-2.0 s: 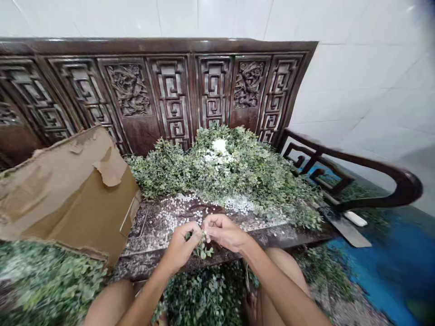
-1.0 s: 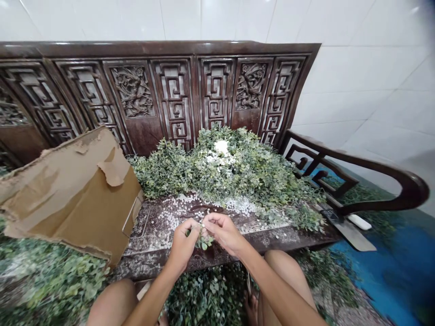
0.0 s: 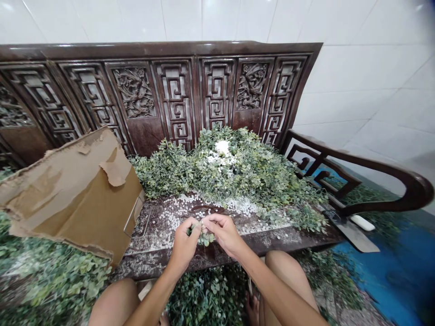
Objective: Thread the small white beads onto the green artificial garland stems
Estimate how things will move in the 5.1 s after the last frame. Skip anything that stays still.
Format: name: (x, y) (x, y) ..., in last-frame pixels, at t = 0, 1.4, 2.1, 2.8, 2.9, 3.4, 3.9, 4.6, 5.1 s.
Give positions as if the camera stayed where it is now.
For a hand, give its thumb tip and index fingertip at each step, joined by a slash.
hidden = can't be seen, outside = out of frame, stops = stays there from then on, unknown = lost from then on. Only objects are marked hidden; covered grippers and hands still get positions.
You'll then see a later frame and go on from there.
green artificial leaf sprig: (205, 235) (204, 235) (204, 230) (194, 219) (194, 218) (198, 222) (196, 227) (195, 214) (200, 222)
left hand: (200, 224)/(202, 233) (198, 223)/(201, 233) (200, 219)/(202, 228) (201, 222)/(195, 214) (198, 218)/(195, 214) (197, 217)/(194, 214) (197, 216)/(193, 216) (183, 209)/(179, 203) (199, 219)/(198, 213)
right hand: (204, 222)/(201, 222) (202, 223)/(200, 223) (203, 218)/(201, 219) (207, 236)/(202, 234) (206, 237)/(201, 239) (208, 214)/(206, 217) (202, 224)/(203, 225) (216, 210)/(216, 211) (208, 216)/(207, 217)

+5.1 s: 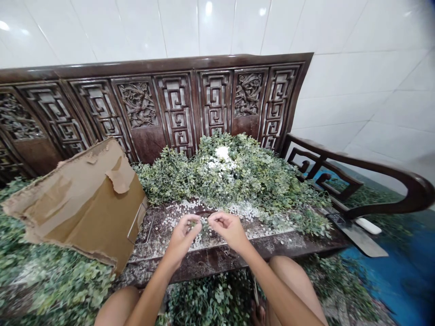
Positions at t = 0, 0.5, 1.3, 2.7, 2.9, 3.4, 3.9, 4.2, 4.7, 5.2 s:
left hand: (200, 224)/(200, 218) (205, 225)/(207, 225) (203, 227)/(206, 233) (202, 226)/(205, 227) (201, 225)/(204, 229) (201, 225)/(203, 229) (200, 226)/(203, 232) (200, 225)/(204, 230) (200, 221)/(201, 224) (197, 226)/(189, 218)
right hand: (210, 221)/(209, 222) (208, 221)/(206, 225) (206, 223)/(204, 226) (207, 222)/(203, 226) (206, 223)/(203, 227) (205, 224)/(201, 225) (204, 224)/(200, 226) (204, 225)/(199, 226) (209, 219)/(203, 218) (213, 231)/(207, 230)

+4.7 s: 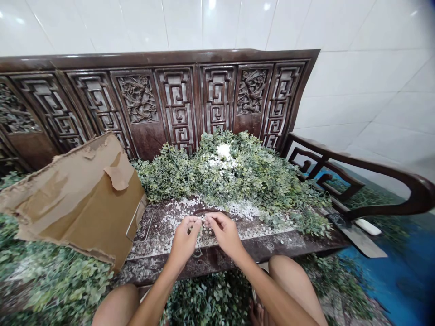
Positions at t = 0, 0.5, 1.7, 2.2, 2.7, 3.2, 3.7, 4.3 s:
left hand: (200, 220)/(202, 223) (197, 225)/(189, 217) (203, 226)/(203, 225) (201, 224)/(202, 226) stops
right hand: (210, 218)/(204, 216) (212, 230)/(207, 229) (210, 223)/(204, 224) (209, 223)/(203, 224) (209, 223)/(202, 223) (209, 225)/(203, 224) (209, 226)/(202, 226) (207, 229)/(200, 229)

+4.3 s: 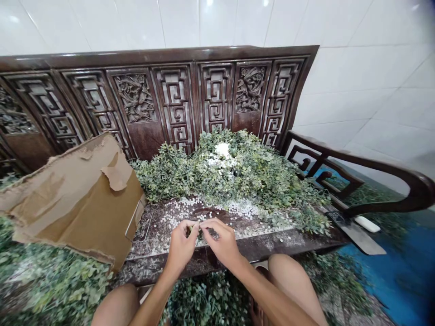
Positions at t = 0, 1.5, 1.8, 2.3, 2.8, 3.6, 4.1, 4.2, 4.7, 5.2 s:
green artificial leaf sprig: (201, 234) (205, 245) (212, 274) hidden hidden hidden hidden hidden hidden hidden
green artificial leaf sprig: hidden hidden hidden (256, 209) (205, 222) (196, 225) (194, 220) (194, 222) (191, 225) (194, 230)
left hand: (198, 223)/(199, 227) (206, 230)/(207, 239) (221, 256)/(217, 266) (211, 247)/(211, 254) (207, 229)/(204, 225) (181, 210)/(178, 208) (168, 207)/(165, 211) (158, 206)/(155, 211) (171, 208)/(171, 206) (192, 219)/(193, 219)
right hand: (206, 228)/(199, 228) (208, 234)/(204, 235) (247, 216)/(245, 206) (255, 211)/(251, 205) (209, 213)/(206, 212) (208, 229)/(201, 218) (223, 215)/(217, 212) (228, 214)/(222, 210) (199, 241)/(199, 239) (208, 234)/(201, 234)

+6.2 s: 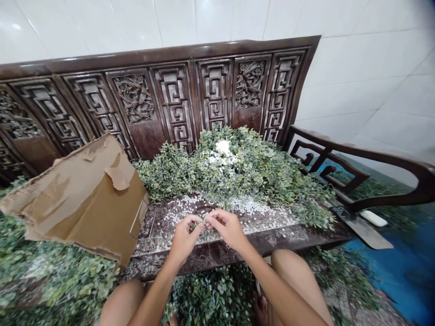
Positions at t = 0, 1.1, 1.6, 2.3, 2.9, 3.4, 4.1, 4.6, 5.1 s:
left hand: (204, 222)/(204, 225) (201, 222)/(202, 225) (201, 222)/(202, 226) (202, 222)/(203, 226) (202, 223)/(203, 228) (201, 222)/(202, 228) (191, 217)/(192, 219) (196, 217)/(197, 218) (201, 219)/(204, 222)
right hand: (208, 218)/(206, 221) (206, 219)/(204, 220) (206, 219)/(204, 221) (206, 220)/(204, 222) (206, 221)/(202, 226) (205, 222)/(201, 227) (210, 232)/(206, 233) (209, 222)/(206, 224) (205, 218)/(202, 221)

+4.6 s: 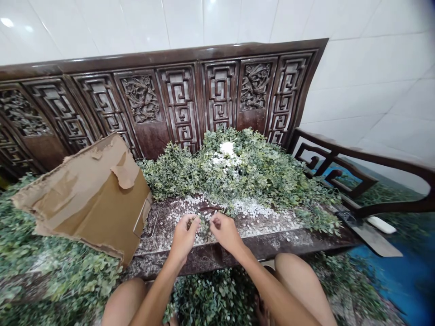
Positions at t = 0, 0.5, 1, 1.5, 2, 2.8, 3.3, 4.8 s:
left hand: (200, 218)/(200, 219) (205, 219)/(208, 223) (207, 225)/(209, 223) (205, 223)/(206, 225) (203, 223)/(204, 226) (203, 226)/(201, 226) (204, 220)/(199, 222) (209, 224)/(209, 227)

